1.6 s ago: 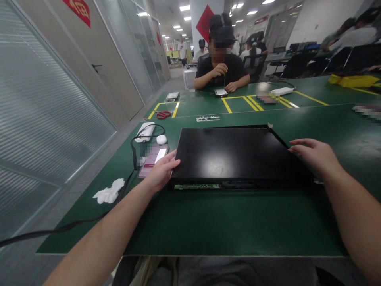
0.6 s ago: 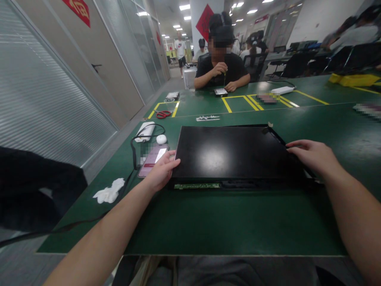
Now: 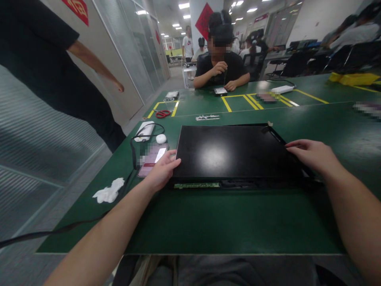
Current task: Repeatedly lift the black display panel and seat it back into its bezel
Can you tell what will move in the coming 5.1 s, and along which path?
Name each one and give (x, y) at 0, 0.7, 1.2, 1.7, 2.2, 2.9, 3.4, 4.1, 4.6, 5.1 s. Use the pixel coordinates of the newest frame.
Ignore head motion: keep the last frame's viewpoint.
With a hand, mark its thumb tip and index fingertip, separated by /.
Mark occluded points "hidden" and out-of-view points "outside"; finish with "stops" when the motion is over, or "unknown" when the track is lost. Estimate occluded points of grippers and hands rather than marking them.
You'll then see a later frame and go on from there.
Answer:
left hand: (185, 161)/(180, 153) (185, 162)/(182, 153) (187, 163)/(187, 152) (185, 161)/(185, 148) (183, 160)/(185, 147) (185, 161)/(186, 149) (182, 161)/(179, 152) (182, 165)/(181, 157) (182, 166)/(181, 157) (183, 173)/(183, 157)

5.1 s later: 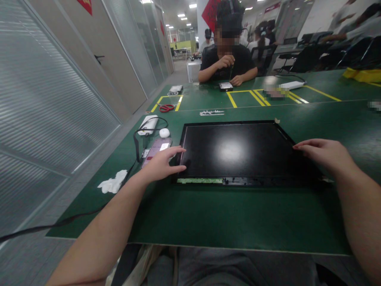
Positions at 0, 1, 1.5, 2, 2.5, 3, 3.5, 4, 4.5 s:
left hand: (186, 168)/(187, 152) (184, 176)/(191, 157) (184, 174)/(191, 159) (185, 175)/(190, 157) (185, 174)/(191, 160) (186, 164)/(188, 154) (180, 162)/(186, 152) (186, 158)/(185, 148) (191, 147)/(187, 142)
right hand: (297, 147)/(296, 149) (296, 147)/(295, 148) (296, 147)/(295, 148) (296, 147)/(295, 148) (295, 147)/(295, 148) (299, 146)/(296, 147) (297, 151)/(294, 148) (291, 152)/(291, 148) (290, 151)/(291, 148)

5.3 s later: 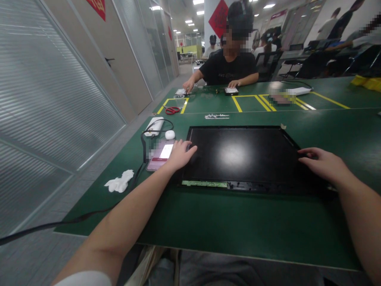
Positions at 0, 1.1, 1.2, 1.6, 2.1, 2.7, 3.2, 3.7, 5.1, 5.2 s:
black display panel: (244, 153) (242, 154) (241, 154) (243, 151) (238, 149) (237, 148) (239, 148) (239, 148) (261, 144) (267, 143)
left hand: (195, 147)/(192, 145) (190, 159)/(191, 147) (186, 158)/(191, 147) (187, 154)/(188, 141) (185, 147)/(180, 140) (185, 144)/(189, 143) (193, 150)/(193, 141) (192, 151)/(195, 140) (190, 148)/(196, 143) (189, 145)/(195, 142)
right hand: (298, 159)/(298, 155) (300, 158)/(298, 155) (299, 158)/(298, 155) (298, 156)/(297, 153) (305, 156)/(299, 152) (304, 156)/(297, 154) (300, 157)/(294, 153) (297, 156)/(295, 151) (333, 150)/(325, 145) (338, 150)/(338, 145)

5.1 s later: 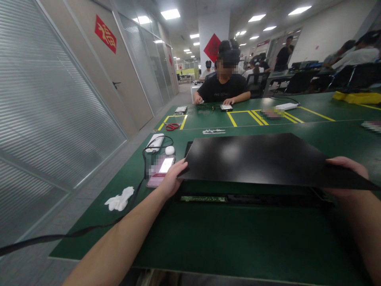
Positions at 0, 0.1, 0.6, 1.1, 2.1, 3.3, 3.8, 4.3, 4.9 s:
black display panel: (255, 157) (260, 156) (312, 144) (334, 147) (327, 147) (331, 148) hidden hidden (246, 160)
left hand: (189, 164)/(194, 158) (188, 160)/(194, 157) (197, 175)/(200, 162) (203, 183)/(209, 181) (204, 186)/(210, 186) (206, 188)/(211, 188) (204, 184)/(209, 183) (191, 162)/(193, 159) (183, 158)/(188, 150)
right hand: (322, 161)/(315, 157) (327, 160)/(327, 156) (346, 157)/(353, 152) (363, 158)/(365, 156) (349, 163)/(357, 159) (344, 166)/(351, 161) unknown

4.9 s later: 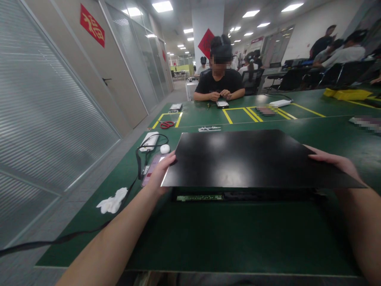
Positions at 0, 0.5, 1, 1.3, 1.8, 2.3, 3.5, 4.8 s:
black display panel: (241, 157) (225, 158) (228, 159) (230, 161) stops
left hand: (178, 157)/(183, 149) (170, 154)/(173, 144) (176, 156)/(175, 151) (181, 158)/(180, 153) (181, 158)/(183, 154) (183, 160)/(186, 155) (188, 168)/(186, 156) (187, 166)/(189, 158)
right hand: (306, 156)/(293, 148) (301, 157)/(293, 145) (304, 152)/(292, 145) (302, 154)/(292, 149) (305, 152)/(291, 152) (299, 153)/(287, 154) (289, 165)/(284, 161) (290, 166)/(284, 160)

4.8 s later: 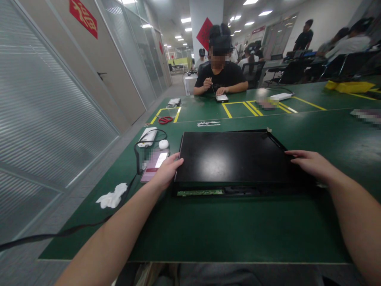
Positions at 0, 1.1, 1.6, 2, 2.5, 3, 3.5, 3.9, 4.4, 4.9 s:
left hand: (185, 161)/(188, 153) (186, 161)/(188, 154) (187, 161)/(186, 154) (184, 161)/(184, 154) (185, 166)/(184, 161) (183, 166)/(184, 161) (187, 169)/(184, 159) (190, 181)/(195, 169) (185, 188)/(196, 175) (185, 188)/(199, 178)

